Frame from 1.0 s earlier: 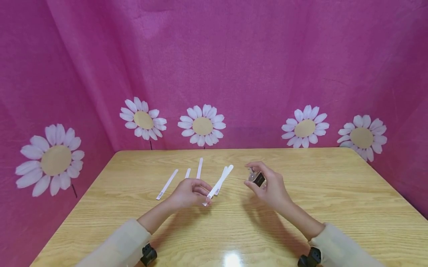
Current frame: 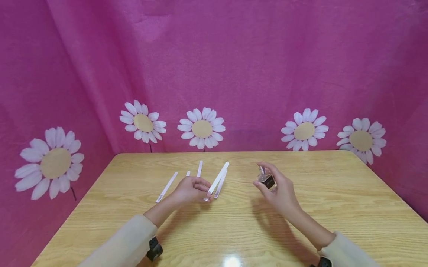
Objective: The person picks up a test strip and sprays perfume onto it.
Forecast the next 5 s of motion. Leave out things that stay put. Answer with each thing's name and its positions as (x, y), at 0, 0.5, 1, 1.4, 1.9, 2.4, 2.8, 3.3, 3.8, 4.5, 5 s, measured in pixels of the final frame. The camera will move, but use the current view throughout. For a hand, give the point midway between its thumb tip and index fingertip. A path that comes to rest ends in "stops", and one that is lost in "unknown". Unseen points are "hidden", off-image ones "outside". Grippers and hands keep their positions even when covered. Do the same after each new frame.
small glass perfume bottle: (267, 180) (271, 182) (274, 182) (274, 183) (278, 184) (280, 185) (280, 185) (280, 186) (282, 187) (278, 187) (270, 185)
white paper test strip: (221, 184) (221, 184) (221, 184) (221, 184) (221, 184) (234, 190) (237, 193) (238, 193) (242, 194) (231, 189) (227, 186)
left hand: (214, 189) (216, 182) (208, 190) (208, 187) (223, 191) (223, 192) (225, 192) (227, 192) (230, 194) (222, 195) (217, 193)
right hand: (257, 171) (262, 173) (264, 174) (264, 174) (268, 175) (269, 176) (270, 176) (271, 177) (272, 179) (268, 178) (260, 176)

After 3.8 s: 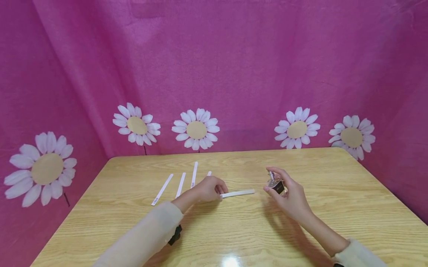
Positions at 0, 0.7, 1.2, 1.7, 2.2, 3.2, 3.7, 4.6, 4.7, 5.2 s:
small glass perfume bottle: (276, 185) (272, 185) (265, 184) (261, 183) (254, 180) (248, 178) (251, 178) (261, 182) stops
white paper test strip: (237, 194) (226, 189) (223, 186) (217, 179) (219, 180) (220, 180) (220, 181) (218, 188) stops
left hand: (226, 194) (218, 195) (213, 193) (214, 190) (218, 191) (220, 192) (220, 193) (223, 191) (224, 192) (224, 197)
right hand: (267, 177) (263, 176) (255, 175) (251, 175) (244, 172) (238, 170) (241, 170) (251, 173) (252, 174) (251, 178)

